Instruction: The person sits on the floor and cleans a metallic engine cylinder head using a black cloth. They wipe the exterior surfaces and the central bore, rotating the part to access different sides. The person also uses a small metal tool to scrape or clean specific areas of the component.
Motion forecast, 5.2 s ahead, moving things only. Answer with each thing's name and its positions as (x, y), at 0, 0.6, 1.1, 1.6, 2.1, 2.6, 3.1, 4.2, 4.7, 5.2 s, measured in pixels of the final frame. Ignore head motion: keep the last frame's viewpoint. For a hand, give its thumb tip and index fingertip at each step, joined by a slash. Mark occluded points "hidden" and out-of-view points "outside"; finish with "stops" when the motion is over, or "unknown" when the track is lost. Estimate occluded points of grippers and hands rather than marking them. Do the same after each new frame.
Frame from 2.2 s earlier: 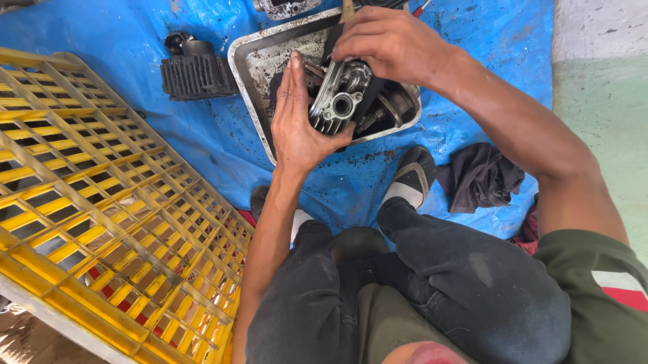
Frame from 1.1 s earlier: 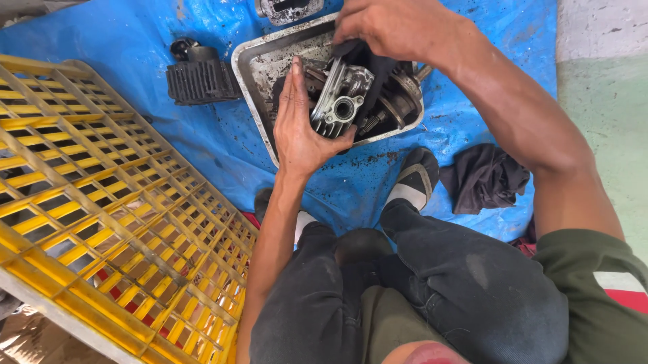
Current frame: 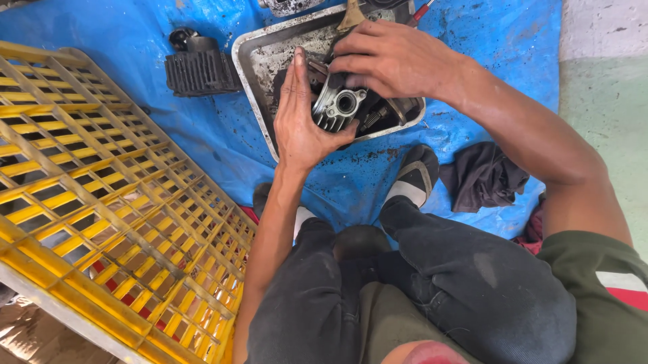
black cloth: (367, 99) (357, 36) (353, 30) (346, 33) (353, 31) (343, 34) (348, 38) (376, 95) (372, 104) (386, 61)
right hand: (357, 87)/(335, 67) (369, 91)/(332, 83) (349, 85)/(320, 79) (358, 74)/(326, 68) (364, 73)/(323, 66) (359, 76)/(313, 70) (363, 88)/(319, 85) (387, 73)/(358, 69) (367, 66)/(355, 71) (375, 32)/(369, 9)

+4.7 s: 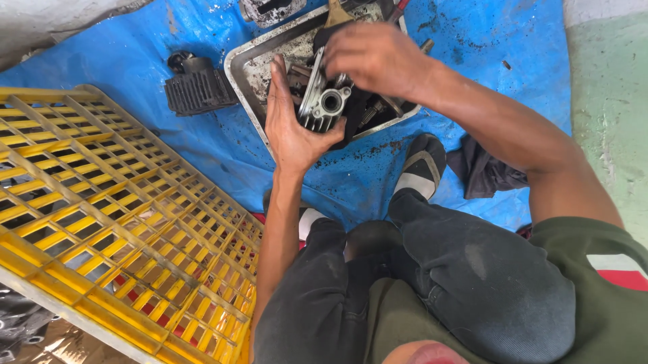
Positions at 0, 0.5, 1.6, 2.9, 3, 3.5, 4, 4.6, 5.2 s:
silver finned cylinder head: (325, 97) (328, 95) (322, 96) (313, 100) (315, 101) (311, 100) (311, 99) (308, 102) (322, 96)
black cloth: (356, 101) (363, 57) (356, 92) (344, 51) (341, 53) (346, 61) (343, 58) (337, 63) (357, 59)
right hand: (346, 65)/(334, 71) (347, 30)/(337, 9) (352, 80)/(332, 75) (343, 113)/(319, 95) (345, 106)/(330, 84) (355, 120)/(328, 104) (342, 115)/(334, 109) (345, 116)/(315, 107) (385, 64)/(368, 54)

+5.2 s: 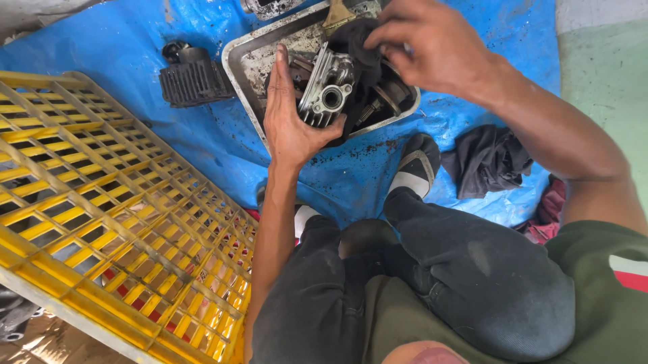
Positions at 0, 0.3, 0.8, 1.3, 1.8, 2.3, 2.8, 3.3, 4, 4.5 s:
black cloth: (361, 53) (360, 62) (368, 54) (371, 52) (375, 57) (372, 74) (359, 106) stops
gray-brown sandpaper piece: hidden hidden hidden hidden hidden hidden (392, 20) (378, 24) (391, 46) (344, 67)
left hand: (340, 118)/(273, 51) (339, 118)/(274, 54) (337, 113)/(272, 53) (336, 111)/(267, 56) (335, 113)/(265, 53) (334, 111)/(270, 53) (338, 115)/(271, 57) (339, 115)/(273, 57) (343, 118)/(290, 55) (343, 85)/(331, 54)
right hand: (390, 57)/(374, 46) (383, 82)/(343, 72) (375, 79)/(368, 75) (355, 97)/(344, 79) (369, 77)/(363, 60) (347, 120)/(351, 110) (393, 37)/(391, 34) (376, 46)/(371, 32) (404, 33)/(399, 23) (368, 63)/(359, 35)

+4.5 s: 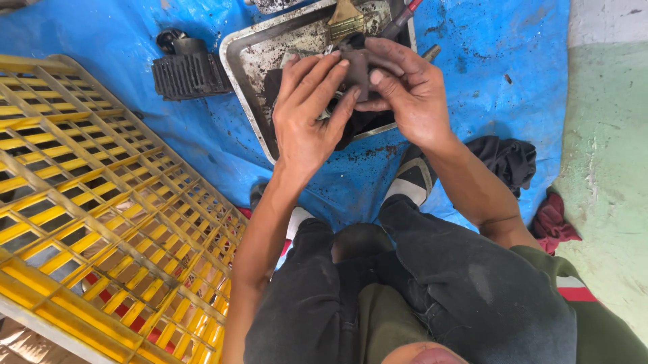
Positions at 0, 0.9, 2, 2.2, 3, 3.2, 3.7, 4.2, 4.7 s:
gray-brown sandpaper piece: (355, 74) (349, 67) (358, 84) (358, 86) (364, 98) (383, 77) (387, 36) (351, 20) (358, 75)
left hand: (353, 93)/(344, 61) (325, 74)/(320, 48) (350, 85)/(347, 70) (346, 82)/(346, 71) (357, 91)/(358, 73) (365, 85)/(366, 68) (365, 57)/(364, 50) (333, 42)/(319, 57) (351, 54)/(351, 26)
right hand: (379, 72)/(372, 42) (372, 74)/(376, 45) (359, 79)/(355, 47) (357, 84)/(355, 67) (374, 88)/(369, 76) (371, 83)/(374, 55) (368, 26)/(375, 26) (374, 20)/(375, 4) (367, 73)/(361, 28)

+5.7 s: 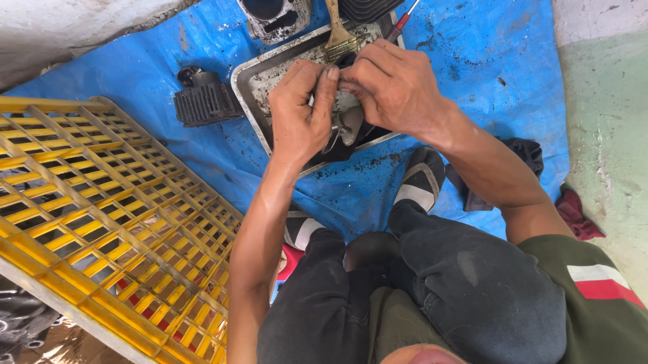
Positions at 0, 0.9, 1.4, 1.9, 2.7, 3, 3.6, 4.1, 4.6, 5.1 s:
gray-brown sandpaper piece: (346, 109) (332, 91) (431, 67) (391, 41) (353, 90) (335, 95) (348, 106) (353, 115) stops
gray-brown sandpaper strip: hidden (296, 47) (282, 45) hidden hidden hidden hidden hidden hidden hidden
left hand: (334, 71)/(332, 74) (275, 12)/(284, 14) (249, 20)/(246, 7) (362, 68)/(337, 14) (341, 100)/(337, 79) (338, 115)/(329, 74) (343, 104)/(338, 82) (347, 110)/(340, 92) (341, 111)/(339, 96) (343, 114)/(339, 97)
right hand: (346, 89)/(347, 77) (354, 120)/(338, 109) (427, 61)/(429, 53) (392, 40)/(382, 36) (357, 88)/(361, 77) (351, 96)/(346, 86) (356, 88)/(355, 76) (361, 99)/(355, 90) stops

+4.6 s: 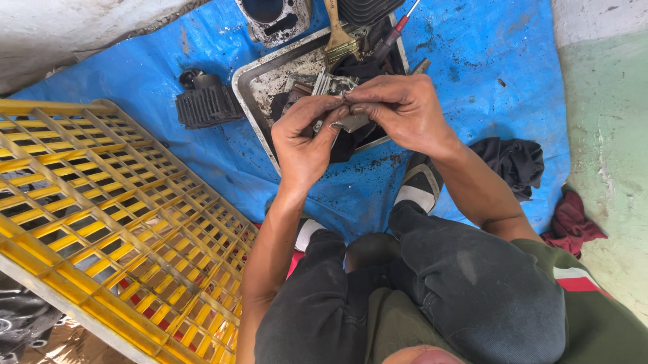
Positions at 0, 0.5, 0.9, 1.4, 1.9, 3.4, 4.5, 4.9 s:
gray-brown sandpaper piece: (351, 114) (351, 114) (349, 113) (345, 107) (344, 108) (356, 80) (334, 98) (328, 100)
left hand: (341, 113)/(340, 98) (344, 115)/(340, 99) (340, 114)/(334, 91) (339, 112)/(333, 94) (340, 113)/(334, 97) (350, 142)/(308, 78) (339, 131)/(310, 79) (341, 132)/(310, 78)
right hand: (366, 107)/(352, 95) (361, 105)/(354, 94) (359, 105)/(355, 91) (359, 102)/(352, 91) (357, 108)/(352, 94) (366, 86)/(362, 74) (355, 109)/(338, 100) (365, 112)/(330, 103)

